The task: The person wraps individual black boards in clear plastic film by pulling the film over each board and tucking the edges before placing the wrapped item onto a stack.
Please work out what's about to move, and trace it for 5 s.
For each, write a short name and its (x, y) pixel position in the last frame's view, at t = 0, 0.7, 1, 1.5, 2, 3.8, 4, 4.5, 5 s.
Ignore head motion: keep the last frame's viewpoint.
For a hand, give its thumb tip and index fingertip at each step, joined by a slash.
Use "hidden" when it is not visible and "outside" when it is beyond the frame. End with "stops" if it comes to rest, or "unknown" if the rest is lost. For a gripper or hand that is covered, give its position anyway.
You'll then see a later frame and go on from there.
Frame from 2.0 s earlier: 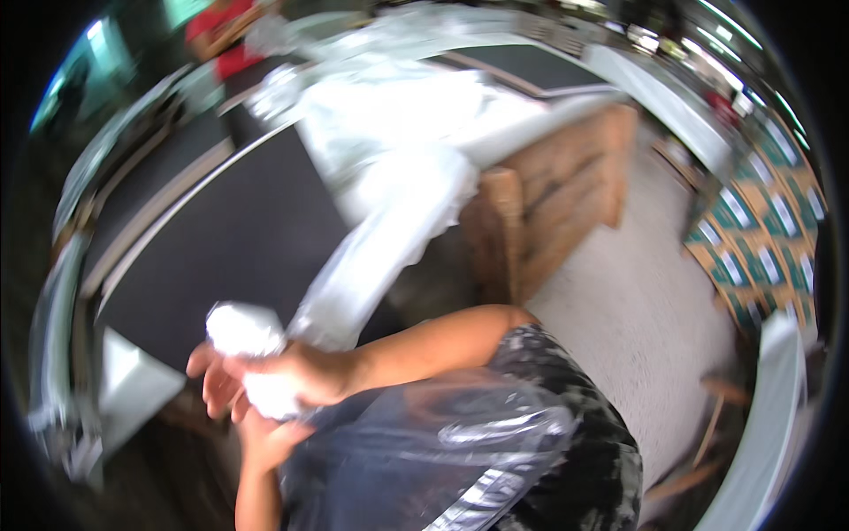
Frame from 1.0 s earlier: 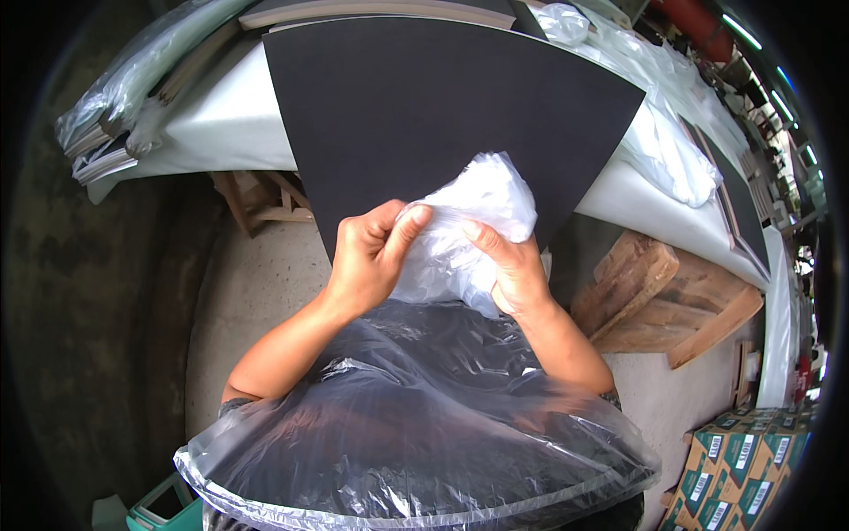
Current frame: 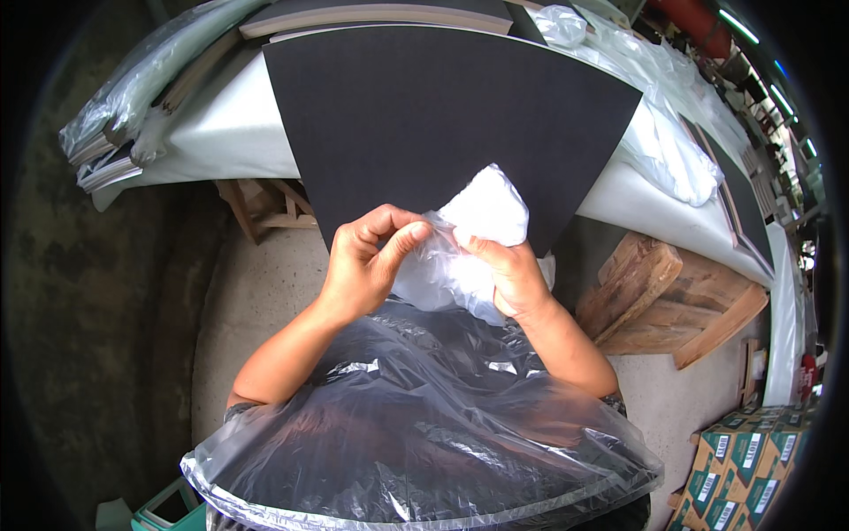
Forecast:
bunch of clear plastic bags: (467, 242) (478, 242) (479, 242) (514, 264) (498, 246) (492, 254) (434, 243) (426, 228) (470, 261)
left hand: (427, 233)/(423, 237) (427, 228)/(427, 230) (417, 206)/(418, 206) (409, 196)/(414, 205) (429, 224)/(437, 237) (340, 324)/(338, 321) (192, 207)/(231, 166) (143, 258)/(182, 161) (221, 205)/(217, 195)
right hand: (467, 234)/(465, 209) (476, 224)/(471, 204) (515, 236)/(485, 215) (556, 239)/(549, 227) (506, 224)/(513, 208) (630, 204)/(619, 207) (578, 251)/(562, 238) (568, 205)/(575, 196) (663, 239)/(676, 219)

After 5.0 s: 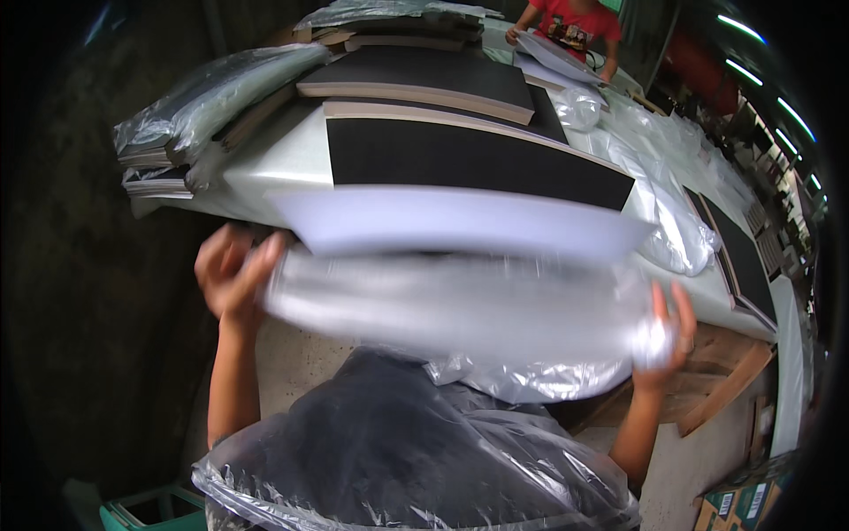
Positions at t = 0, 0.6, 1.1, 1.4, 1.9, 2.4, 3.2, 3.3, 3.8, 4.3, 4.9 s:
bunch of clear plastic bags: (478, 325) (491, 381) (661, 332) (542, 281) (494, 301) (491, 303) (491, 313) (491, 311) (543, 317) (477, 320) (524, 335)
black board with white back: (458, 232) (456, 261) (443, 444) stops
left hand: (275, 252)/(277, 245) (316, 318)/(319, 318) (338, 293)/(337, 295) (458, 309)/(459, 279) (429, 287)/(433, 289) (432, 294)/(424, 307) (441, 296)/(434, 306) (399, 261)/(414, 288) (427, 317)/(420, 334) (322, 255)/(347, 253) (360, 342)/(376, 349)
right hand: (650, 306)/(661, 288) (545, 370)/(538, 370) (741, 312)/(744, 296) (517, 255)/(471, 209) (467, 284)/(464, 272) (474, 288)/(469, 284) (486, 300)/(473, 301) (487, 317)/(472, 318) (639, 266)/(627, 280) (582, 343)/(574, 310) (672, 291)/(659, 256)

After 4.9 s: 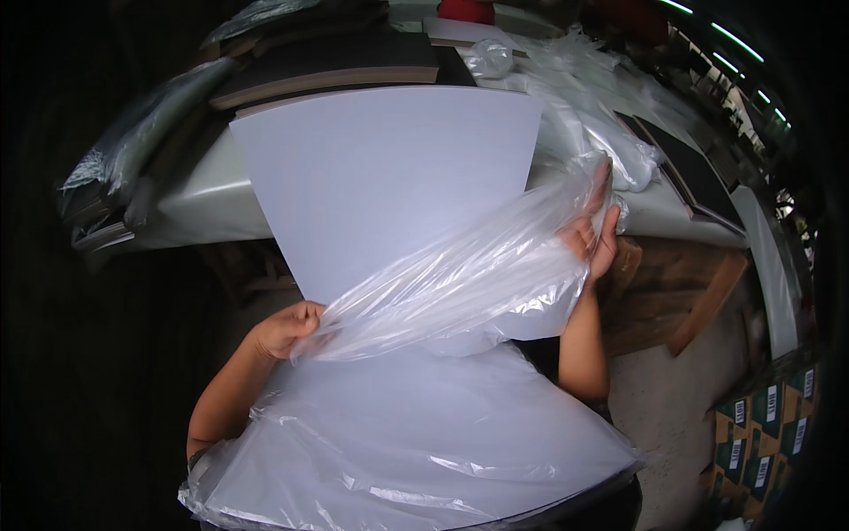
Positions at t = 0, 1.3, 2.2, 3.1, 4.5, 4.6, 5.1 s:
bunch of clear plastic bags: (471, 279) (508, 344) (460, 223) (427, 259) (431, 268) (444, 270) (443, 285)
black board with white back: (398, 192) (405, 272) (421, 460) stops
left hand: (313, 321)/(332, 327) (297, 328)/(297, 329) (370, 228)/(377, 231) (376, 256)/(381, 256) (305, 219)/(320, 252) (395, 309)/(392, 323) (292, 232)/(324, 256)
right hand: (620, 210)/(598, 178) (497, 343)/(492, 343) (415, 214)/(380, 191) (401, 252)/(395, 233) (454, 270)/(446, 270) (452, 230)/(461, 227) (587, 259)/(566, 252)

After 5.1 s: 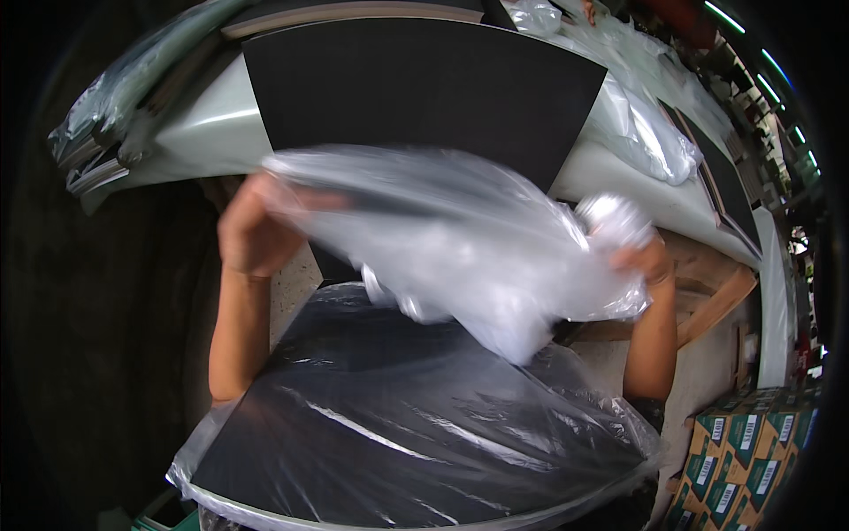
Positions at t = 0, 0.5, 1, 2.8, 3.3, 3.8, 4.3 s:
bunch of clear plastic bags: (464, 246) (455, 271) (479, 273) hidden (678, 248) (446, 236) (442, 225)
black board with white back: (418, 119) (418, 119) (418, 119) (411, 376) (416, 414) stops
left hand: (289, 169)/(325, 199) (287, 183)/(309, 196) (289, 313)/(312, 302) (289, 279)/(289, 280) (266, 185)/(269, 179) (445, 249)/(422, 199) (407, 204)/(400, 199)
right hand: (621, 242)/(598, 228) (598, 244)/(585, 217) (638, 234)/(609, 180) (576, 296)/(574, 294) (737, 222)/(730, 196) (486, 155)/(425, 127) (440, 189)/(431, 178)

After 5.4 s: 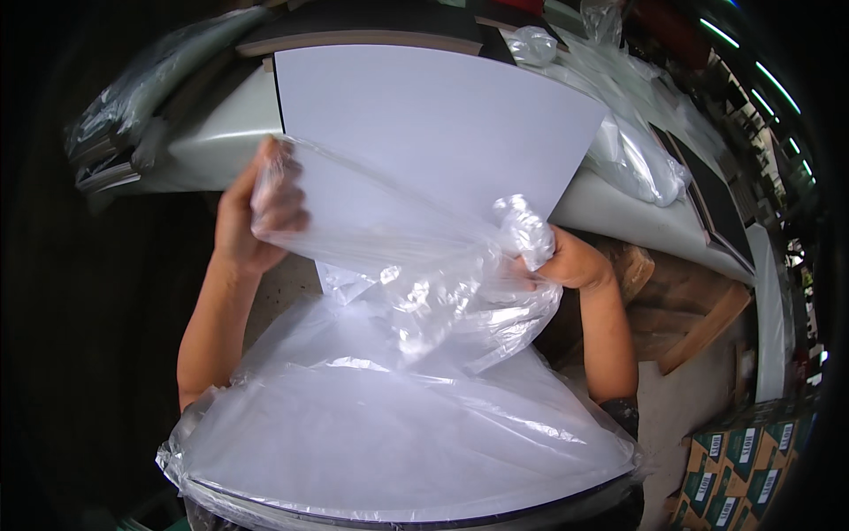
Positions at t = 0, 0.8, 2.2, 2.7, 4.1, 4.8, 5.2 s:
bunch of clear plastic bags: (444, 272) (459, 254) (496, 314) (572, 303) (493, 191) (492, 159) (462, 167)
black board with white back: (424, 153) (424, 153) (413, 173) (391, 275) (399, 424) stops
left hand: (317, 203)/(331, 228) (311, 207)/(329, 213) (288, 258)/(295, 259) (285, 287)/(285, 291) (414, 274)/(419, 254) (379, 222)/(376, 210) (416, 254)/(400, 231)
right hand: (535, 233)/(515, 223) (585, 267)/(575, 204) (508, 298)/(504, 295) (630, 289)/(641, 283) (477, 183)/(452, 169) (511, 149)/(501, 132) (424, 206)/(413, 183)

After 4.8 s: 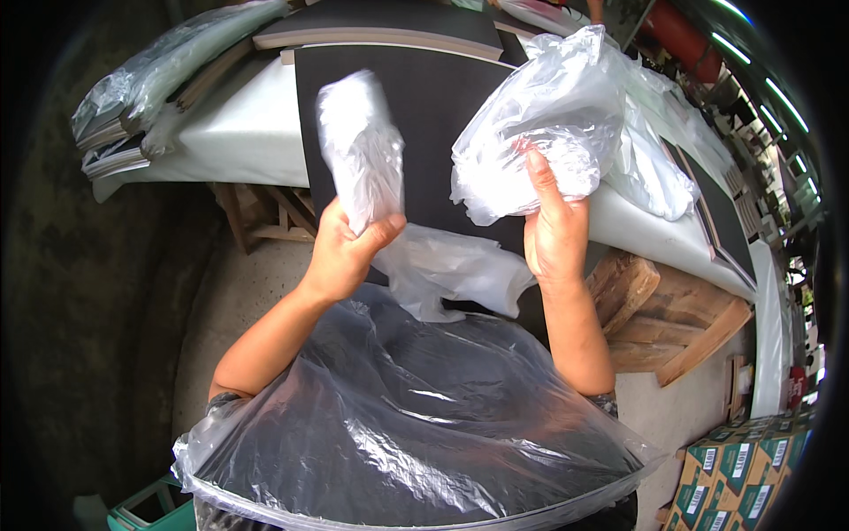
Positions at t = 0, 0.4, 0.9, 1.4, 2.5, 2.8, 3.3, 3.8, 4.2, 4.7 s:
bunch of clear plastic bags: (517, 166) (488, 172) (578, 198) (560, 282) (475, 243) (449, 261) (455, 271) (450, 270) (452, 271) (477, 257)
left hand: (401, 222)/(398, 209) (435, 257)/(421, 232) (388, 292)/(403, 272) (449, 336)/(456, 269) (411, 267)/(411, 216) (423, 226)/(425, 230) (421, 242)/(418, 250) (410, 236)/(406, 248) (407, 211)/(414, 227) (382, 262)/(384, 264)
right hand: (537, 157)/(527, 140) (453, 208)/(441, 184) (699, 176)/(709, 164) (515, 320)/(515, 289) (500, 204)/(492, 193) (456, 232)/(448, 214) (444, 247)/(439, 233) (450, 237)/(447, 228) (476, 241)/(463, 245) (608, 251)/(593, 254)

